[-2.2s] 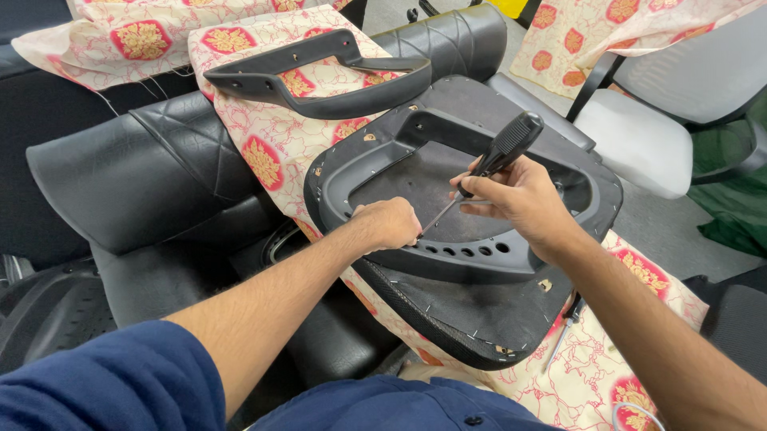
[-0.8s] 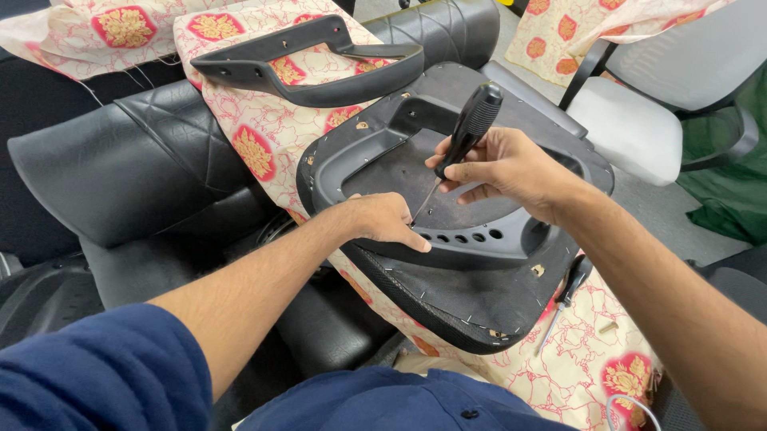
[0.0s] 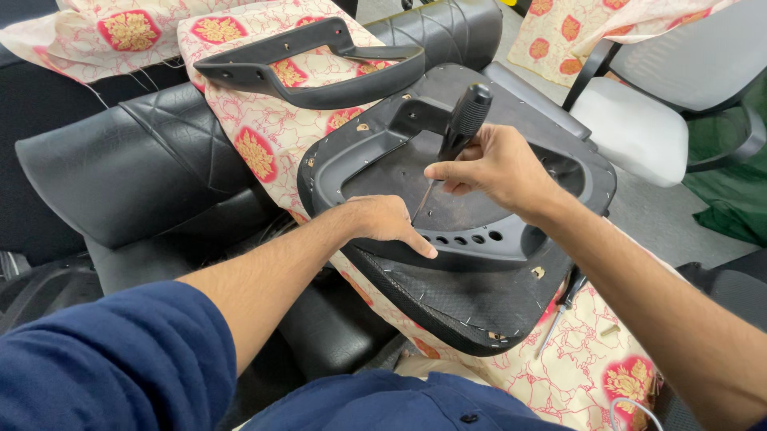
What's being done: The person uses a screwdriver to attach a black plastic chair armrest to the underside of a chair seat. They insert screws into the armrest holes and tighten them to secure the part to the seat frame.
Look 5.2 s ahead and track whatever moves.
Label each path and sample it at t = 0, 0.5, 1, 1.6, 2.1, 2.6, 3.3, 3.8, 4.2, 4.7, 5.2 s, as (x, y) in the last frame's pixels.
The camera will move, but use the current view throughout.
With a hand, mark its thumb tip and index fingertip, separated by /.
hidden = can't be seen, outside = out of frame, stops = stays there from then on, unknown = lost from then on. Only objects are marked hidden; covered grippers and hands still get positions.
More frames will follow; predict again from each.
black-handled screwdriver: (453, 144) (451, 144) (454, 143) (454, 141) (458, 142) (551, 151) (541, 191) (537, 184) (527, 187) (511, 195) (512, 194)
left hand: (426, 258)/(392, 238) (425, 259)/(392, 239) (427, 259)/(392, 241) (428, 258)/(393, 241) (430, 260)/(392, 243) (426, 219)/(420, 201) (461, 212)/(454, 212) (468, 223)/(470, 219) (463, 227)/(459, 225) (457, 230)/(456, 230) (459, 232)/(457, 231)
right hand: (432, 172)/(439, 167) (439, 173)/(431, 162) (432, 170)/(429, 160) (430, 167)/(432, 157) (432, 172)/(443, 160) (538, 132)/(539, 147) (511, 189)/(515, 197) (503, 178)/(513, 182) (495, 181)/(503, 187) (483, 190)/(490, 199) (484, 191)/(486, 197)

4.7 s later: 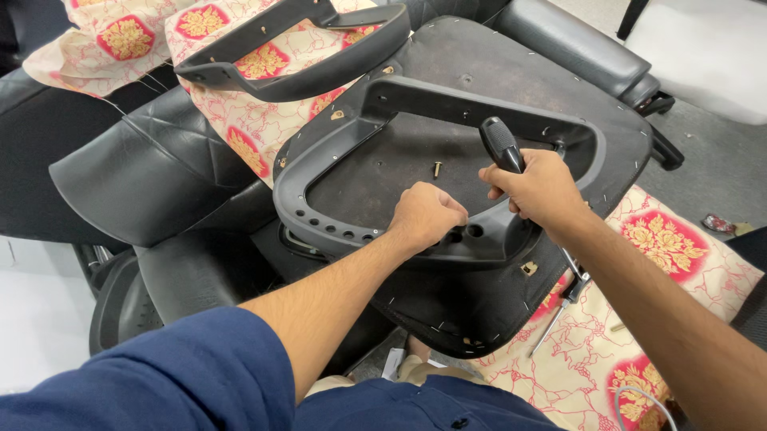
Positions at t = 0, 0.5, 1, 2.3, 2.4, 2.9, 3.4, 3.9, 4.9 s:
black-handled screwdriver: (520, 177) (522, 176) (522, 177) (503, 134) (500, 135) (481, 144) (479, 146) (483, 146) (486, 149)
right hand: (484, 175)/(494, 184) (486, 176)/(491, 181) (486, 175)/(493, 181) (491, 132)/(499, 119) (485, 134)/(494, 118) (477, 168)/(468, 146) (478, 168)/(466, 152) (483, 173)/(468, 160) (464, 178)/(471, 170)

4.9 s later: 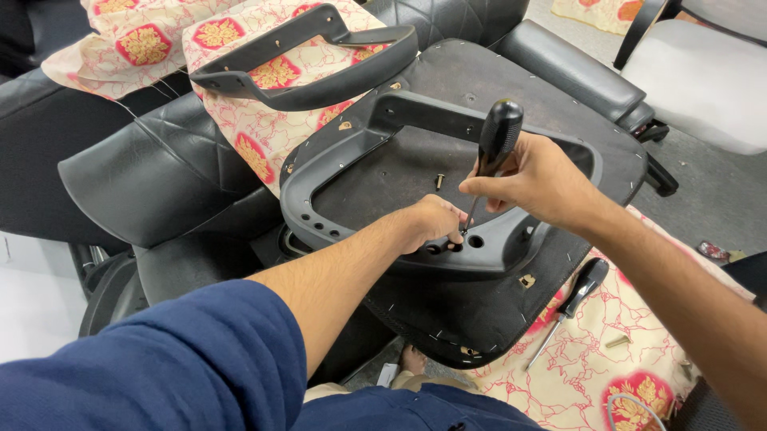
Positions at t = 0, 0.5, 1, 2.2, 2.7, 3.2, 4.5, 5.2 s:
black-handled screwdriver: (489, 162) (493, 159) (502, 158) (493, 159) (499, 157) (511, 155) (503, 158) (500, 151)
right hand: (467, 189)/(474, 181) (475, 189)/(485, 176) (491, 184)/(485, 172) (489, 185)/(474, 172) (477, 185)/(486, 171) (486, 185)/(501, 175) (484, 182)/(488, 167) (483, 177)/(488, 165)

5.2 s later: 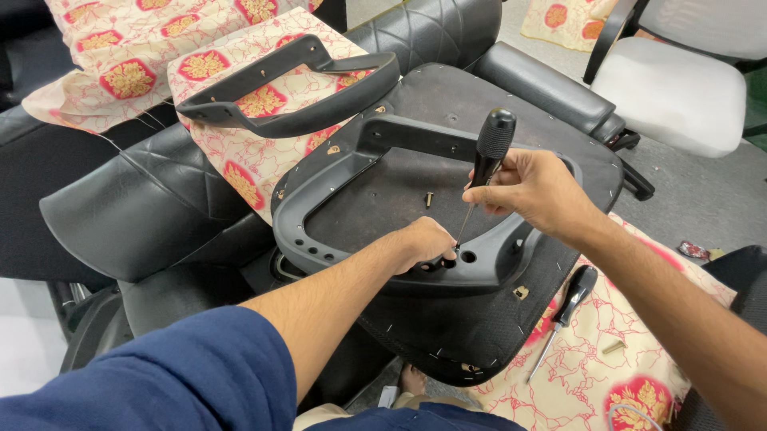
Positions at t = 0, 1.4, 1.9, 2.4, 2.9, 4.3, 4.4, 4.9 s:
right hand: (470, 196)/(474, 184) (482, 201)/(471, 188) (480, 204)/(467, 192) (473, 206)/(485, 195) (479, 211)/(482, 197) (480, 204)/(479, 191) (477, 202)/(482, 188) (474, 196)/(476, 186)

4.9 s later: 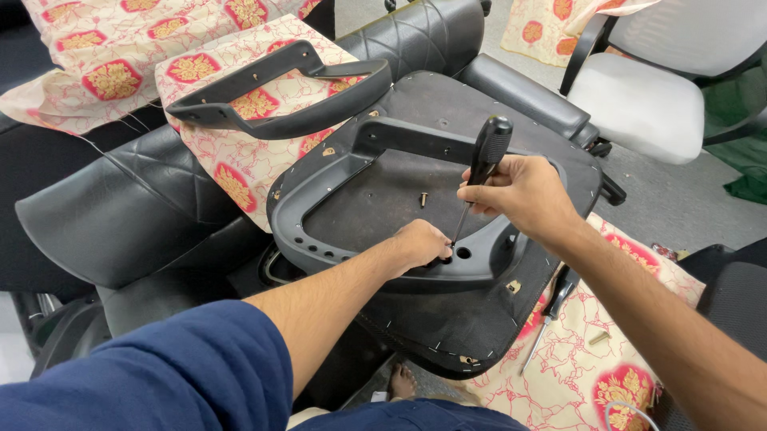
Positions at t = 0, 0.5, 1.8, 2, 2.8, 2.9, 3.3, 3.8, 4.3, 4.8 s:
black-handled screwdriver: (479, 174) (449, 180) (432, 215) stops
left hand: (451, 254)/(451, 248) (429, 204)/(437, 212) (466, 268)/(444, 232) (470, 274)/(446, 239) (472, 276)/(448, 244) (472, 275)/(448, 243) (477, 280)/(451, 244) stops
right hand: (464, 195)/(466, 186) (592, 181)/(582, 185) (620, 376)/(632, 382) (640, 417)/(636, 414) (645, 385)/(646, 366) (646, 377)/(644, 362) (620, 348)/(622, 339) (607, 343)/(619, 342) (611, 347)/(618, 349) (616, 350)/(622, 354)

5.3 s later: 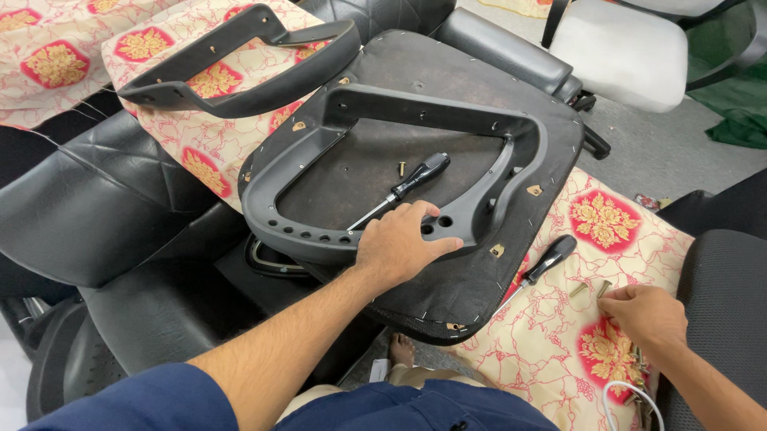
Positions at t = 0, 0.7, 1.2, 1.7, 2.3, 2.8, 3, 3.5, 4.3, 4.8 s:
black-handled screwdriver: (407, 184) (407, 184) (407, 184) (406, 187) (434, 141) (451, 128) (449, 128) (467, 138) (543, 175) (493, 165)
black plastic armrest with holes: (437, 229) (436, 230) (427, 236) (423, 241) (423, 241) (423, 241) (423, 241) (423, 241) (407, 245) (399, 255)
left hand: (458, 248)/(431, 215) (457, 248)/(431, 215) (442, 252)/(422, 221) (381, 215)/(377, 211) (412, 169)/(409, 172) (431, 162)/(432, 178) (432, 164)/(436, 175) (439, 175)/(438, 186) (385, 227)/(379, 231) (443, 186)/(442, 191)
right hand: (602, 304)/(607, 305) (590, 163)/(591, 167) (461, 178)/(466, 171) (451, 187)/(455, 182) (436, 166)/(439, 173) (442, 164)/(443, 173) (442, 164)/(442, 173) (453, 140)/(444, 155) (523, 170)/(525, 177) (462, 181)/(460, 177)

